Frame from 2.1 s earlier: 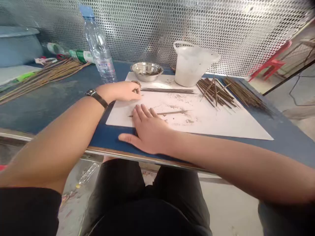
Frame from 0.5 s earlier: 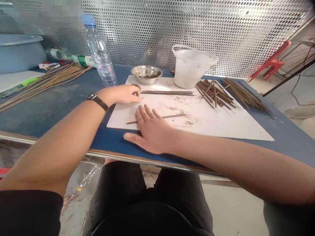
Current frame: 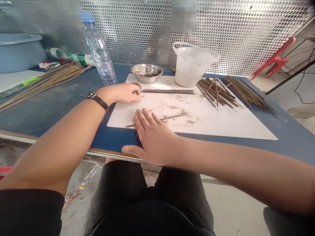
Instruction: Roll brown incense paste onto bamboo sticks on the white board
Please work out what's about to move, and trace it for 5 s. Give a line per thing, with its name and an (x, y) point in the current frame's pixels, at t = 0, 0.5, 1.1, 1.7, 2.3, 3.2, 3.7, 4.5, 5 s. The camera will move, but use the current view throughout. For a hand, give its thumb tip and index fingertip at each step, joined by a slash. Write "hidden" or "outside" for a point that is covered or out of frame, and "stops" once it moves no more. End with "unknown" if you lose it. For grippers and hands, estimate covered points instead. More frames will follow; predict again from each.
bamboo stick coated in brown incense paste: (156, 121) (155, 120) (154, 116) (168, 107) (158, 109) (158, 109) (156, 108) (155, 111) (153, 112)
left hand: (141, 99)/(138, 99) (141, 100)/(138, 99) (142, 100)/(137, 100) (156, 97)/(151, 96) (177, 129)/(165, 105) (167, 127)/(157, 105) (165, 123)/(152, 103) (157, 131)/(143, 108) (152, 135)/(141, 110)
right hand: (114, 146)/(132, 115) (109, 144)/(129, 114) (187, 106)/(183, 106) (196, 111)/(198, 114) (187, 104)/(187, 109) (190, 97)/(190, 103) (187, 98)/(188, 104) stops

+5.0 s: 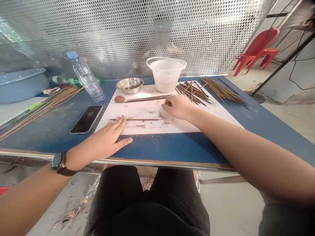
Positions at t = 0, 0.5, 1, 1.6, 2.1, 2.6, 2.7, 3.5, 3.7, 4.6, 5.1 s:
bamboo stick coated in brown incense paste: (134, 120) (134, 120) (133, 120) (131, 121) (130, 119) (129, 117) (128, 120) (131, 112) (131, 112) (142, 112) (148, 110)
left hand: (132, 139)/(126, 119) (131, 135)/(124, 118) (128, 132)/(120, 117) (123, 135)/(115, 118) (122, 131)/(115, 114) (120, 127)/(113, 111) (117, 133)/(111, 115) (92, 87)/(105, 102) (99, 89)/(107, 104) (103, 99)/(103, 104) (128, 102)/(125, 104)
right hand: (164, 105)/(166, 110) (164, 105)/(166, 110) (164, 106)/(167, 110) (164, 107)/(166, 111) (164, 107)/(166, 111) (163, 108)/(165, 112) (162, 108)/(165, 112) (158, 110)/(159, 110) (158, 109)/(159, 113) (171, 110)/(170, 113) (161, 94)/(156, 99)

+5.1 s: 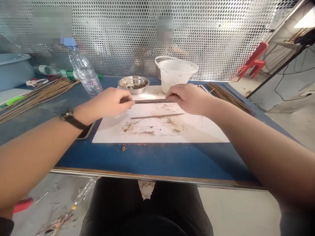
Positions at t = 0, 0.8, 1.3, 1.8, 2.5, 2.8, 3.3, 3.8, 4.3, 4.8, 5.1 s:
left hand: (134, 104)/(130, 106) (136, 105)/(138, 104) (139, 105)/(141, 107) (137, 108)/(142, 111) (137, 109)/(136, 115) (138, 109)/(138, 113) (137, 109)/(139, 115) (134, 107)/(134, 112) (132, 106)/(131, 111) (137, 108)/(137, 110) (133, 107)/(134, 112)
right hand: (172, 98)/(165, 102) (131, 101)/(140, 104) (133, 103)/(135, 102) (134, 109)/(134, 103) (137, 115)/(136, 105) (136, 113)/(137, 107) (135, 112)/(141, 111) (133, 111)/(136, 107) (133, 109)/(134, 107) (134, 109)/(134, 107) (132, 110)/(132, 114)

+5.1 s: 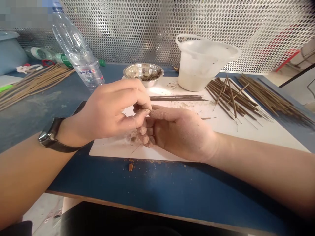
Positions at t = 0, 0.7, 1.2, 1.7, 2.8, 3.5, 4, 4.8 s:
left hand: (146, 110)/(147, 117) (133, 81)/(117, 92) (141, 91)/(125, 103) (139, 106)/(127, 110) (133, 109)/(128, 113) (135, 111)/(129, 115) (135, 111)/(135, 112) (148, 118)/(148, 119)
right hand: (144, 114)/(146, 122) (139, 121)/(137, 138) (135, 132)/(146, 150) (146, 123)/(162, 127) (131, 156)/(139, 121) (129, 146)/(139, 116) (127, 139)/(143, 111) (133, 165)/(147, 123)

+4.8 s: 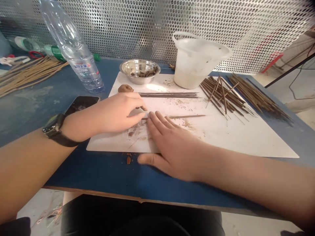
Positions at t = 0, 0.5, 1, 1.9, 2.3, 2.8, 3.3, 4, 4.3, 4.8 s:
bamboo stick coated in brown incense paste: (174, 117) (177, 121) (171, 123) (158, 127) (157, 122) (155, 115) (158, 118) (160, 123) (159, 121) (161, 117)
left hand: (145, 114)/(146, 115) (154, 125)/(154, 117) (153, 116)/(150, 107) (157, 128)/(145, 102) (160, 121)/(152, 95) (162, 112)/(155, 87) (163, 116)/(158, 91) (183, 123)/(173, 96) (184, 123)/(172, 98) (191, 114)/(176, 91)
right hand: (131, 158)/(144, 119) (219, 116)/(213, 118) (205, 125)/(207, 129) (196, 112)/(206, 120) (202, 106)/(220, 117) (209, 102)/(228, 112) (210, 101)/(229, 111) (207, 104)/(227, 114) (207, 103)/(225, 113) (205, 103)/(222, 114)

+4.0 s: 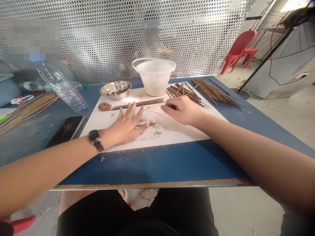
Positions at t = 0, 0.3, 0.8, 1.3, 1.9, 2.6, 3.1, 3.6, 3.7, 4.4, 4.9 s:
bamboo stick coated in brown incense paste: (125, 127) (125, 126) (129, 123) (128, 129) (130, 129) (131, 128) (137, 120) (138, 118) (138, 120) (133, 118) (137, 120)
left hand: (149, 125)/(144, 106) (151, 125)/(144, 107) (155, 117)/(147, 101) (168, 131)/(157, 111) (170, 130)/(158, 109) (181, 129)/(167, 107) (179, 116)/(164, 99) stops
right hand: (163, 107)/(176, 112) (164, 107)/(175, 112) (163, 107)/(173, 113) (162, 108)/(172, 114) (162, 102)/(174, 110) (170, 89)/(176, 103) (174, 87)/(180, 100) (171, 89)/(179, 103) (171, 89)/(179, 103) (164, 115)/(167, 118) (168, 115)/(169, 119)

